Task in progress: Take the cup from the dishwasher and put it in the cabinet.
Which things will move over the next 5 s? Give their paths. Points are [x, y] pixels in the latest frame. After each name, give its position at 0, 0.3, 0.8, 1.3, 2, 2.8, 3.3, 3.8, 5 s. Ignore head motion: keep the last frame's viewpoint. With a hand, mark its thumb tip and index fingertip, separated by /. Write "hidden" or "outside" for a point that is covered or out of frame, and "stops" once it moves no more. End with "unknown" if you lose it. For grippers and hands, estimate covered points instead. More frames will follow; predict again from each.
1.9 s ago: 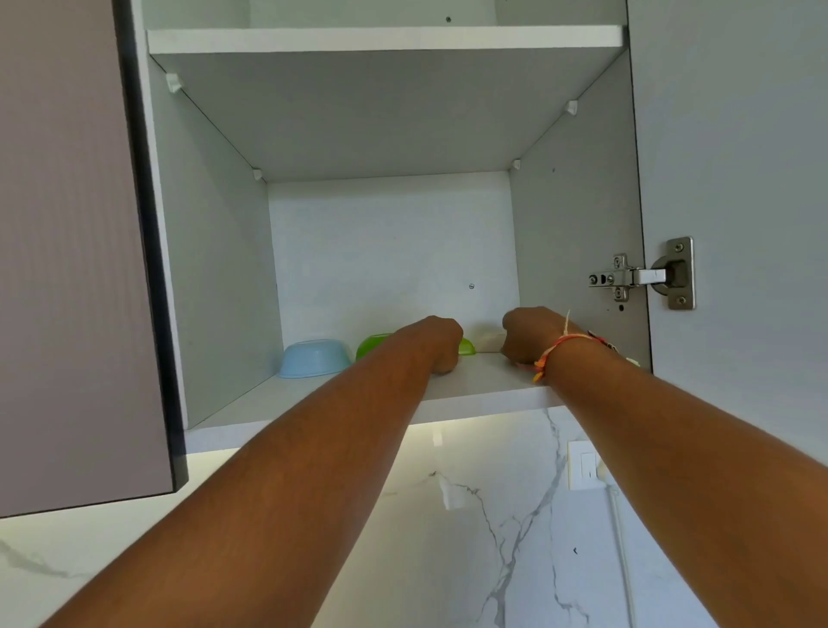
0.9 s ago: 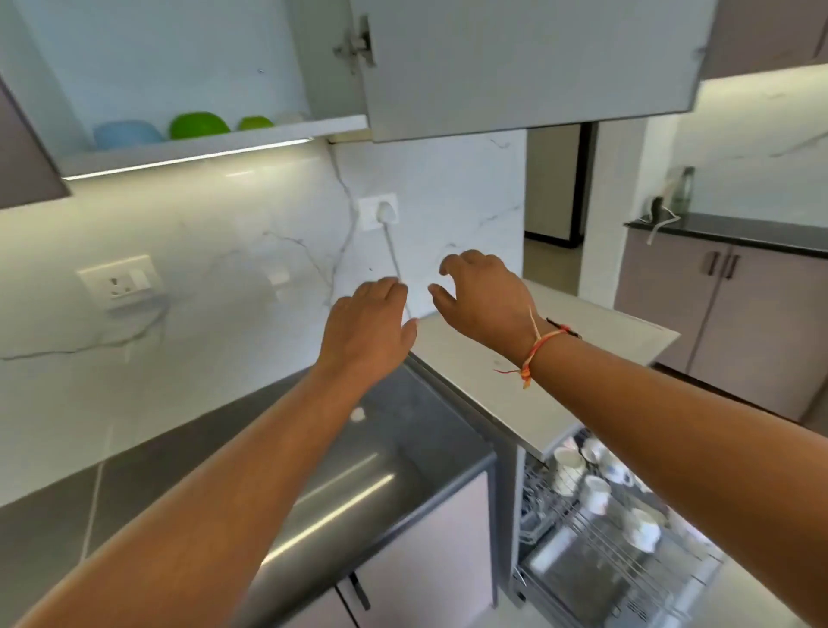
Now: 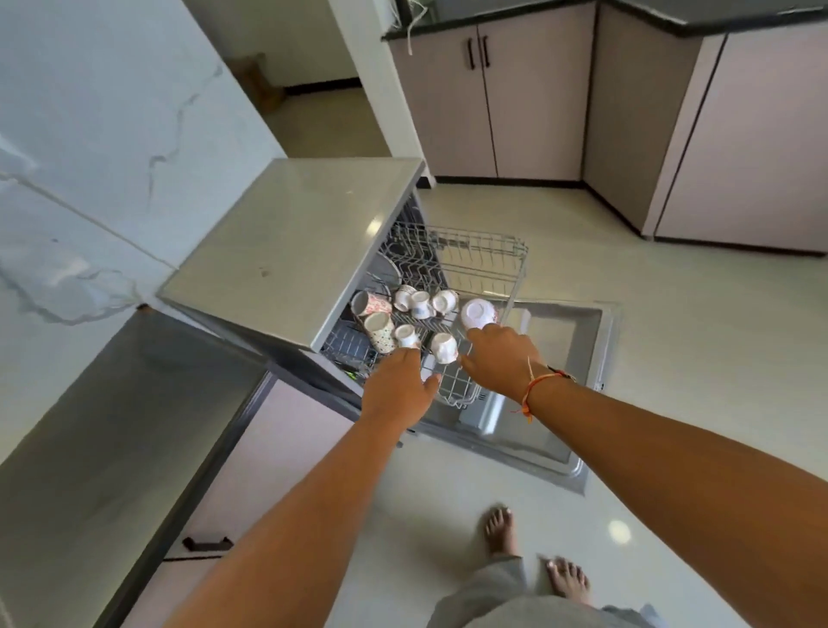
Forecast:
left hand: [436, 373]/[417, 358] [449, 357]/[433, 343] [437, 345]/[423, 334] [371, 271]/[358, 257] outside unknown
right hand: [461, 353]/[471, 338] [463, 342]/[473, 331] [448, 340]/[456, 337] [380, 257]/[391, 246] outside outside outside outside outside

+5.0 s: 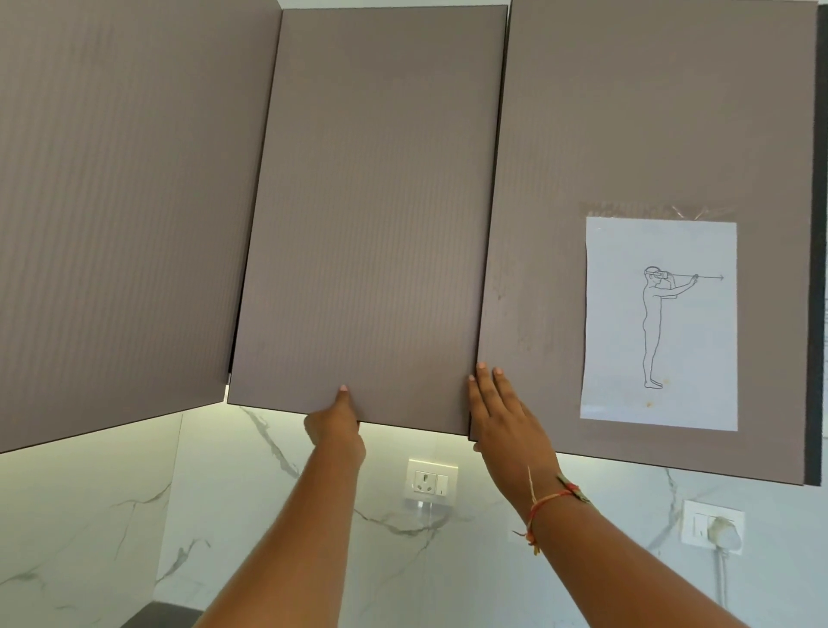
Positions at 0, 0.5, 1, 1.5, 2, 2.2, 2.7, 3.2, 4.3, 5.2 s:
plain brown cabinet door: [369, 214] [346, 202] [375, 208] [501, 204] [565, 205] [576, 216] [583, 221] [591, 232] hidden hidden
left hand: [349, 386]/[335, 406] [338, 401]/[325, 406] [422, 444]/[359, 438] [581, 495]/[541, 469] [663, 531]/[608, 434] [681, 542]/[637, 441] [689, 515]/[651, 442] [685, 508]/[641, 446] unknown
right hand: [479, 433]/[477, 371] [483, 431]/[479, 374] [466, 464]/[475, 396] outside outside outside [825, 474]/outside [823, 495]/outside unknown

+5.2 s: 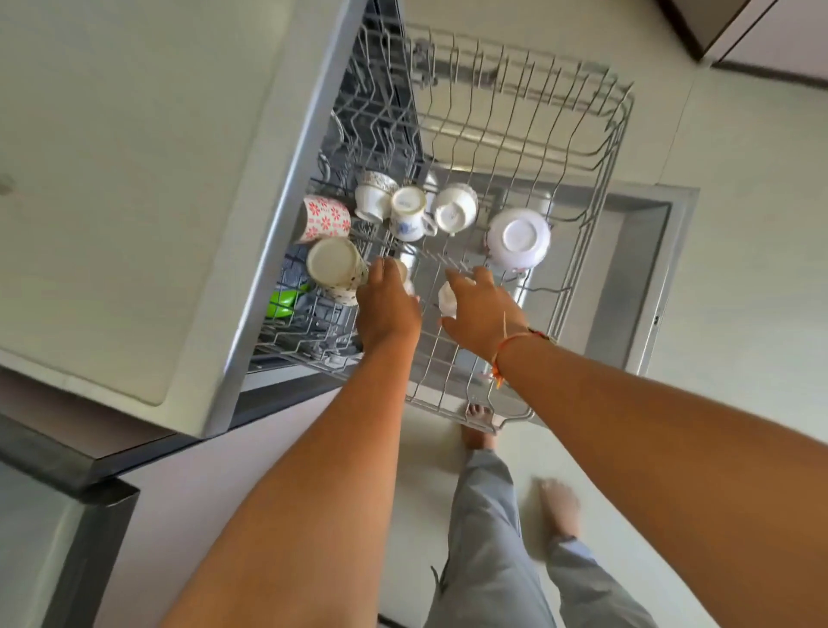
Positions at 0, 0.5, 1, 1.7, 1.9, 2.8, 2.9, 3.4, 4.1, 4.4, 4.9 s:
small white cup with orange flowers: [399, 276] [396, 283] [423, 361] hidden hidden hidden hidden hidden hidden hidden hidden
small white teacup: [450, 299] [448, 304] [487, 361] hidden hidden hidden hidden hidden hidden hidden hidden
left hand: [413, 296]/[392, 262] [403, 299]/[389, 265] [440, 366]/[407, 335] unknown
right hand: [447, 322]/[449, 277] [448, 325]/[442, 282] [480, 397]/[498, 320] unknown

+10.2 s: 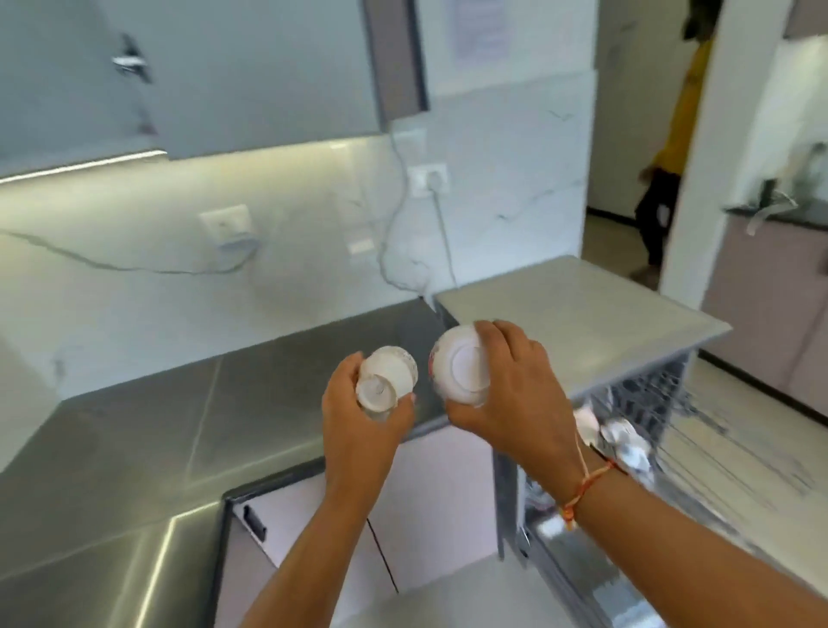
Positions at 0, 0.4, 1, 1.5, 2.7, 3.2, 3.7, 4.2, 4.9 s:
white teacup with patterned rim: [386, 378] [53, 280] outside [35, 136] [57, 144] [36, 132] [27, 132] [13, 133] [13, 133]
white bowl with red flowers: [462, 365] [187, 251] [44, 102] [100, 134] [100, 140] stops
left hand: [415, 399]/[366, 355] [113, 297]/[24, 263] outside [43, 127]/[21, 127] [49, 143]/[38, 135] [48, 154]/[46, 132] [43, 123]/[37, 123] [78, 171]/[58, 157] [482, 383]/[468, 367]
right hand: [449, 407]/[477, 328] [162, 290]/[177, 201] [19, 128]/[30, 74] [65, 134]/[86, 129] [87, 139]/[94, 137] [82, 130]/[90, 136] [42, 119]/[59, 108] [93, 198]/[109, 170] [513, 398]/[539, 391]

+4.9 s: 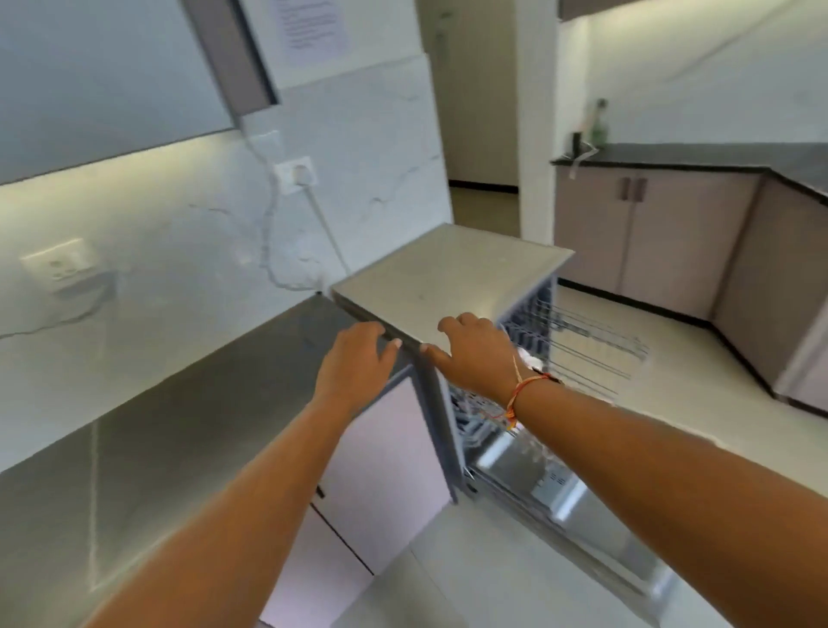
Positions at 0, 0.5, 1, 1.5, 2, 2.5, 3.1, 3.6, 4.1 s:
cream mug with dark dots: hidden [491, 372] [491, 372] [489, 372] [489, 368] [507, 359] [405, 361] outside outside
small white cup with blue print: hidden [532, 368] [532, 368] [528, 364] [532, 359] [556, 350] [463, 335] [22, 266] outside
left hand: [396, 342]/[380, 333] [537, 374]/[522, 375] [519, 366]/[498, 354] [505, 377]/[475, 366] [503, 368]/[478, 364] [528, 363]/[499, 351] [441, 368]/[387, 348] outside outside
right hand: [424, 345]/[445, 334] [586, 364]/[599, 363] [538, 352]/[549, 348] [522, 368]/[535, 357] [526, 358]/[538, 351] [545, 353]/[565, 341] [449, 356]/[463, 313] [15, 302]/[13, 251] outside

